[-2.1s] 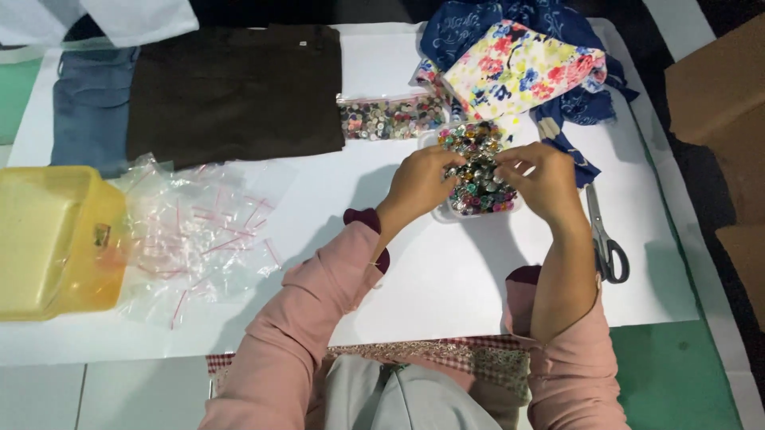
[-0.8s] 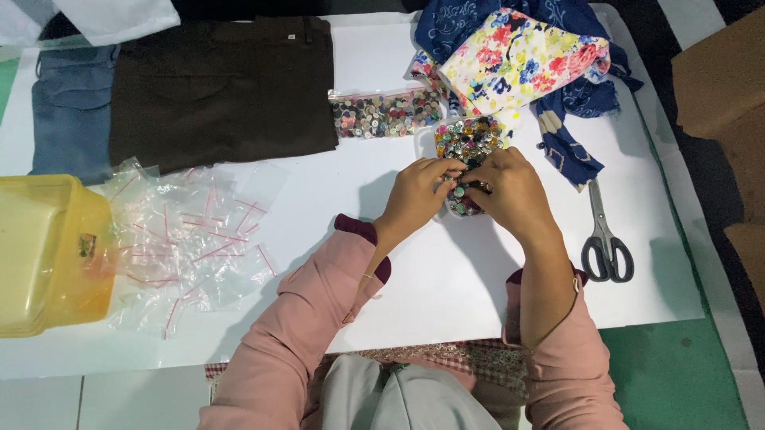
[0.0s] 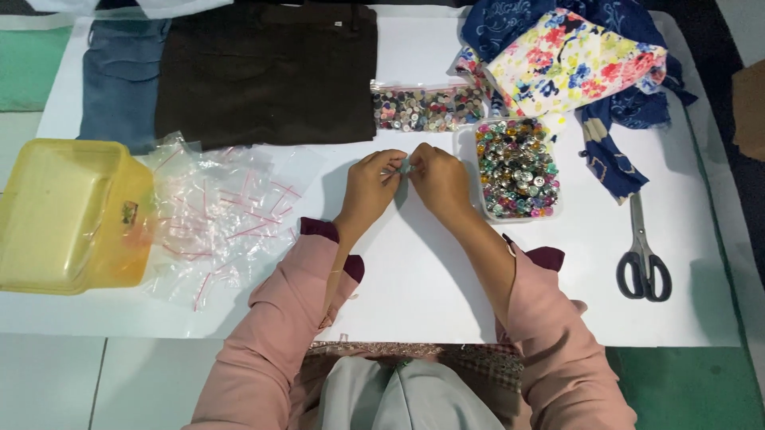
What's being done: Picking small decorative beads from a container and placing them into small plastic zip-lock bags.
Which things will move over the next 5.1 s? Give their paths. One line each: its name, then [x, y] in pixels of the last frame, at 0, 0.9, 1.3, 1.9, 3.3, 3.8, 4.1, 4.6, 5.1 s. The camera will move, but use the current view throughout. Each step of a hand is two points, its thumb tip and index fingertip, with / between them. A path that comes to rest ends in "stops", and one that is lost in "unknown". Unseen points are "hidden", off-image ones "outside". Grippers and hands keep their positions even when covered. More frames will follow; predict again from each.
turquoise bead: [406, 165] hidden hidden hidden hidden hidden [419, 177] stops
left hand: [395, 173]/[403, 154] [459, 153]/[464, 141] [480, 136]/[488, 129] [486, 140]/[477, 142] [392, 186]/[393, 179] [424, 180]/[427, 166] [507, 174]/[515, 164] [532, 172]/[532, 162] [530, 167]/[530, 162]
right hand: [416, 174]/[416, 164] [498, 128]/[491, 119] [493, 140]/[492, 136] [504, 137]/[504, 129] [418, 181]/[416, 175] [456, 158]/[456, 150] [571, 159]/[567, 147] [554, 169]/[553, 159] [550, 170]/[548, 160]

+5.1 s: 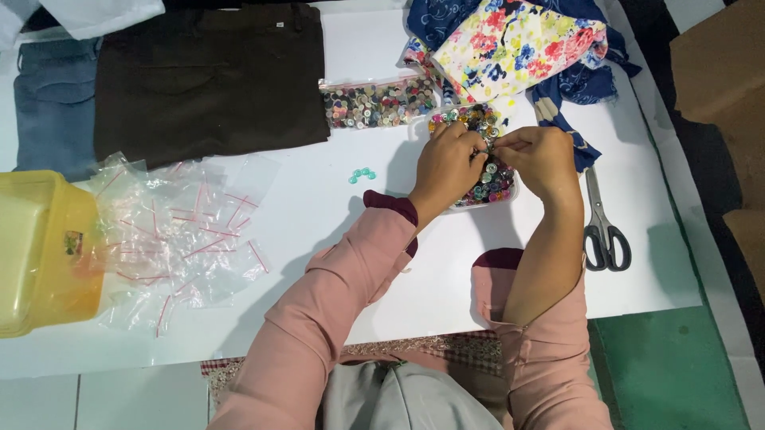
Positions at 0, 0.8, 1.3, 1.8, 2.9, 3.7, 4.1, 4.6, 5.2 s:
left hand: [480, 155]/[480, 149] [406, 161]/[400, 156] [349, 201]/[346, 199] [352, 193]/[353, 190] [436, 163]/[439, 149] [441, 163]/[444, 153] [444, 164]/[444, 157] [444, 158]/[442, 151] [353, 208]/[354, 199]
right hand: [502, 156]/[499, 146] [492, 128]/[489, 119] [378, 192]/[372, 184] [379, 186]/[373, 180] [459, 157]/[458, 157] [477, 175]/[477, 162] [482, 193]/[475, 171] [482, 156]/[478, 139] [386, 198]/[380, 189]

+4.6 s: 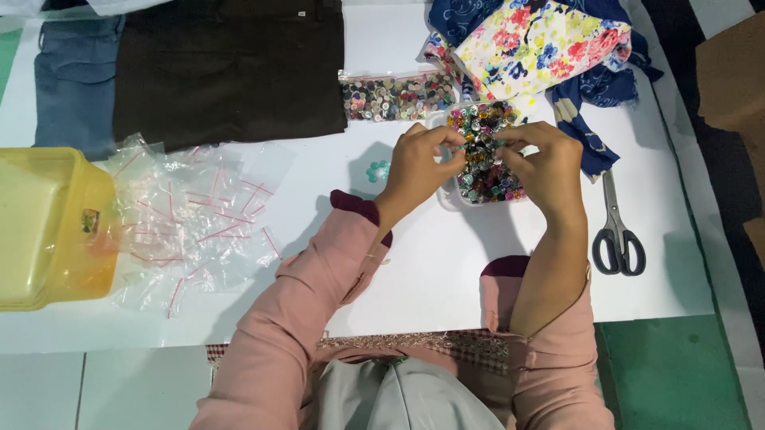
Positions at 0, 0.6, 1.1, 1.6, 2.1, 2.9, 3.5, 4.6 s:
small clear zip-lock bag: hidden hidden hidden hidden hidden [248, 194] [288, 180] [334, 165]
left hand: [462, 154]/[460, 146] [367, 200]/[369, 191] [371, 195]/[373, 186] [367, 193]/[372, 186] [306, 177]/[303, 162] [237, 217]/[239, 174] [296, 175]/[298, 164] [313, 203]/[309, 188]
right hand: [500, 154]/[498, 136] [400, 192]/[395, 183] [398, 191]/[394, 178] [400, 188]/[396, 177] [365, 176]/[363, 172] [268, 190]/[266, 190] [306, 163]/[299, 160] [351, 160]/[341, 155]

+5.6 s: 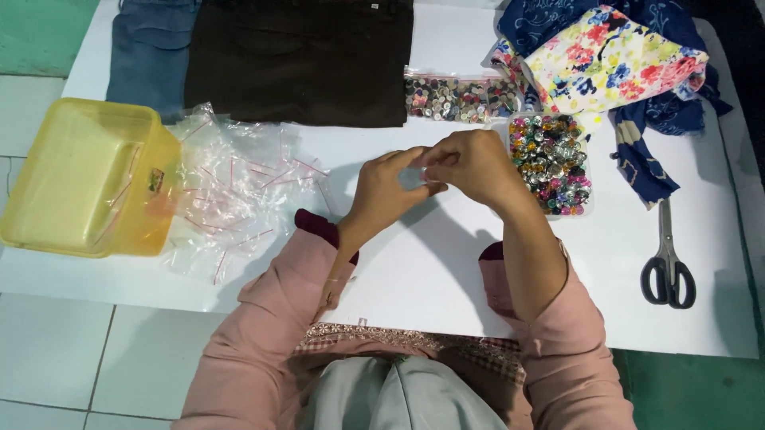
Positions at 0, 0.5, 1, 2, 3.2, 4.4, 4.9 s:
small clear zip-lock bag: [415, 174] [402, 160] stops
left hand: [433, 186]/[429, 150] [420, 165]/[407, 137] [422, 164]/[406, 138] [422, 160]/[405, 135] [423, 170]/[407, 130] stops
right hand: [427, 175]/[427, 164] [441, 164]/[433, 152] [436, 165]/[428, 155] [433, 143]/[432, 132] [408, 149]/[411, 134] [422, 140]/[427, 123] [417, 144]/[420, 131]

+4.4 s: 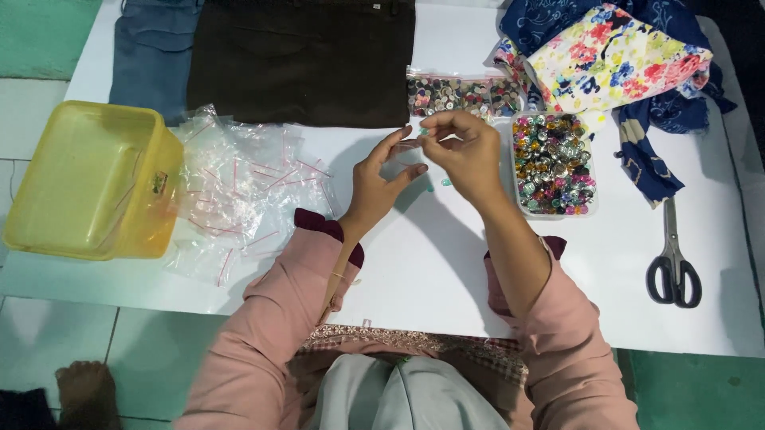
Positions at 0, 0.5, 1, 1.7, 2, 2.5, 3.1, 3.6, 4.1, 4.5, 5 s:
small clear zip-lock bag: [405, 155] [403, 156] [402, 157] [403, 155] [401, 161] [404, 155] [365, 176] [247, 208] [54, 153] [120, 163] hidden
turquoise bead: [429, 188] [429, 188] [429, 188] [423, 137] [404, 142] hidden hidden hidden hidden hidden hidden
left hand: [426, 167]/[408, 128] [424, 169]/[407, 129] [418, 162]/[405, 126] [421, 165]/[404, 127] [424, 168]/[406, 134] [417, 168]/[398, 125] [355, 157]/[357, 154] [212, 197]/[211, 191] [7, 157]/[2, 149] [100, 172]/[117, 169] [132, 224]/[115, 197]
right hand: [420, 139]/[425, 122] [416, 143]/[418, 130] [446, 187]/[436, 179] [421, 142]/[426, 128] [403, 148]/[406, 133] [410, 150]/[410, 142] [355, 184]/[358, 156] [260, 217]/[255, 184] [89, 148]/[85, 144] [154, 149]/[150, 158] [150, 149]/[148, 159]

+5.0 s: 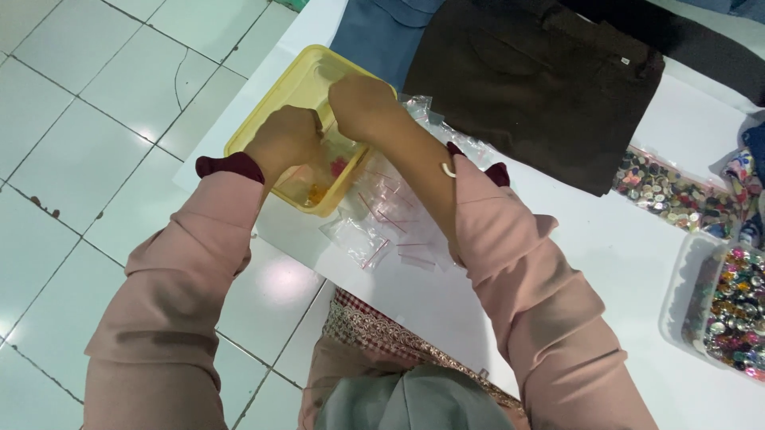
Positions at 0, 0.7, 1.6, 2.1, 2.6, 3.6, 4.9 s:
left hand: [324, 182]/[315, 148] outside [754, 299]/outside [750, 297]/outside [750, 302]/outside [763, 320]/outside [752, 311]/outside
right hand: [360, 116]/[354, 124] [686, 204]/[691, 207] outside outside outside outside outside

